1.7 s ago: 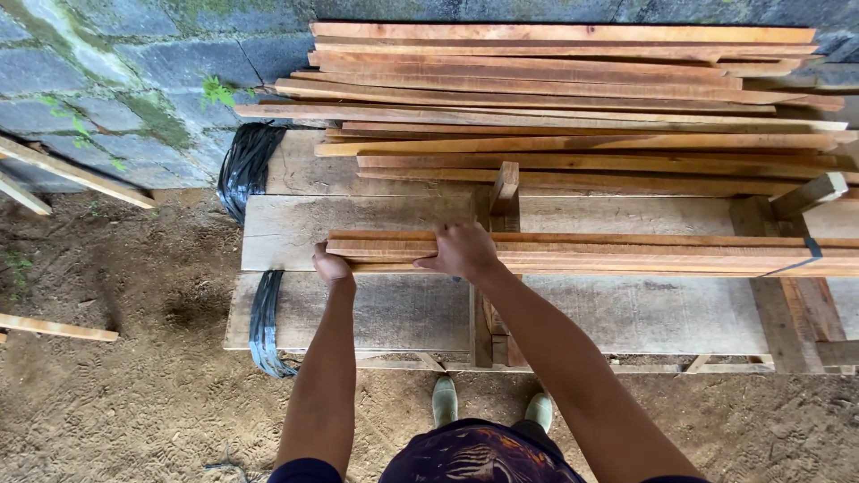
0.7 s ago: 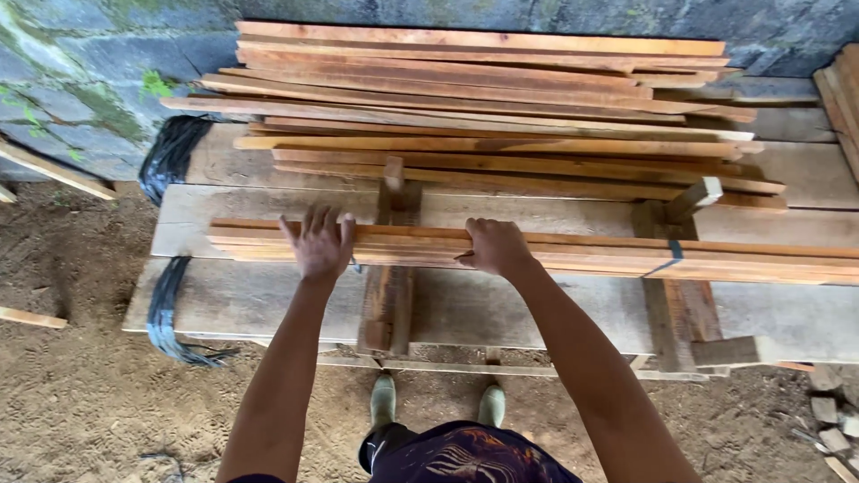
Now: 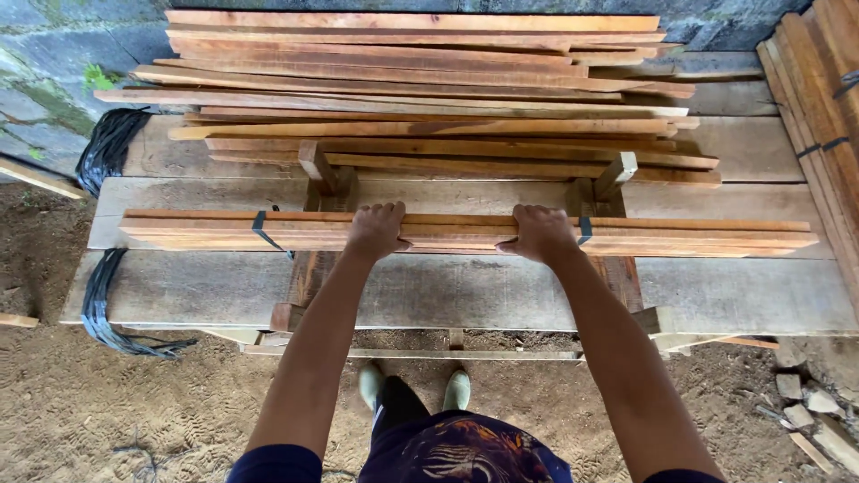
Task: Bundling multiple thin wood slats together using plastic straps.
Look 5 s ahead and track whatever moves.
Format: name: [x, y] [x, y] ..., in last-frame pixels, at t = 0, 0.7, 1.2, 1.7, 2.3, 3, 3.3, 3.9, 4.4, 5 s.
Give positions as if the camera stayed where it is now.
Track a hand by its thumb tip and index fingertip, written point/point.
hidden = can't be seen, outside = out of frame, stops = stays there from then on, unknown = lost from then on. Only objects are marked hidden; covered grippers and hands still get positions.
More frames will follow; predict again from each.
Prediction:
strapped bundle of thin wood slats: [460, 233] [465, 248] [457, 233] [461, 235] [459, 222] [458, 198] [456, 198] [454, 195] [459, 195] [452, 192]
left hand: [404, 250]/[397, 216] [410, 258]/[407, 221] [411, 233]/[398, 202] [380, 259]/[411, 222] [366, 237]/[388, 205] [387, 215]/[387, 174] [393, 212]/[394, 170] [388, 214]/[396, 175] [413, 213]/[418, 173] [419, 181]/[421, 177]
right hand: [503, 251]/[522, 225] [506, 260]/[517, 225] [492, 241]/[514, 207] [537, 253]/[515, 219] [550, 241]/[529, 209] [521, 218]/[530, 171] [504, 213]/[503, 165] [504, 213]/[499, 175] [504, 213]/[500, 173] [463, 196]/[453, 170]

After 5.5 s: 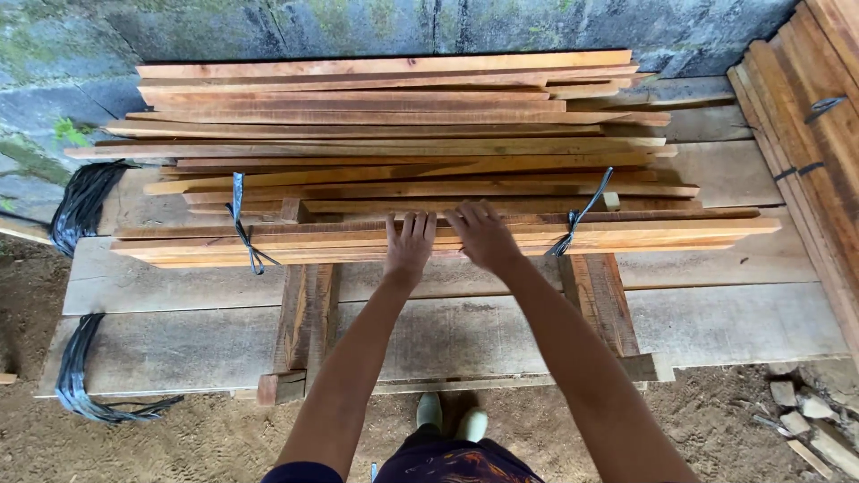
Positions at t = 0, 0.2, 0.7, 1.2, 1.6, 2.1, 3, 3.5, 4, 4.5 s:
strapped bundle of thin wood slats: [443, 236] [446, 236] [421, 232] [424, 237] [429, 236] [442, 237] [438, 241] [443, 244] [445, 243] [444, 279]
left hand: [423, 223]/[430, 211] [429, 233]/[435, 213] [416, 251]/[421, 208] [437, 257]/[437, 216] [440, 253]/[438, 214] [453, 256]/[457, 211] [362, 259]/[361, 224] [361, 264]/[358, 228] [360, 262]/[358, 226] [356, 298]/[356, 265]
right hand: [468, 249]/[450, 214] [507, 251]/[492, 213] [638, 248]/[639, 201] [628, 243]/[633, 215] [625, 244]/[642, 203] [499, 261]/[497, 210] [502, 255]/[508, 224] [496, 260]/[497, 217] [499, 253]/[501, 223] [504, 295]/[503, 262]

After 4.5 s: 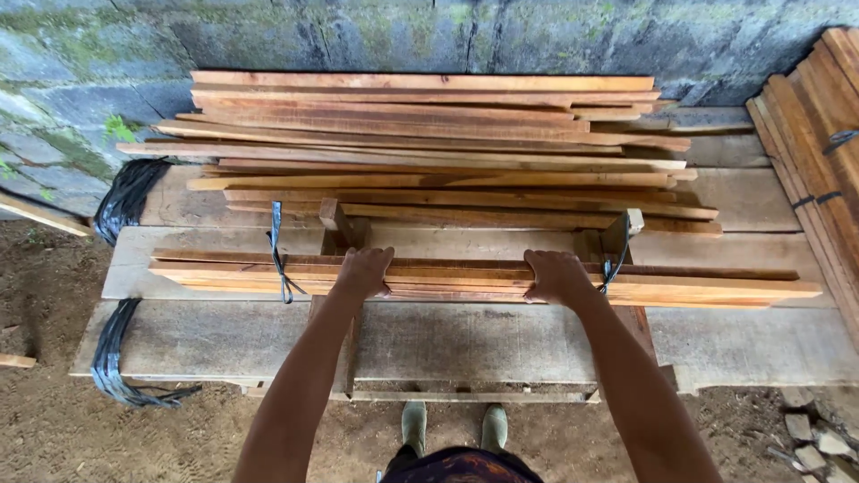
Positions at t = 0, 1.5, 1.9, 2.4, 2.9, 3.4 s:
left hand: [385, 295]/[387, 263] [407, 282]/[395, 273] [405, 273]/[395, 262] [411, 267]/[402, 246] [410, 273]/[403, 252] [405, 265]/[400, 244]
right hand: [530, 298]/[531, 267] [512, 284]/[532, 266] [507, 270]/[524, 244] [508, 263]/[521, 241] [509, 270]/[523, 251] [508, 264]/[522, 243]

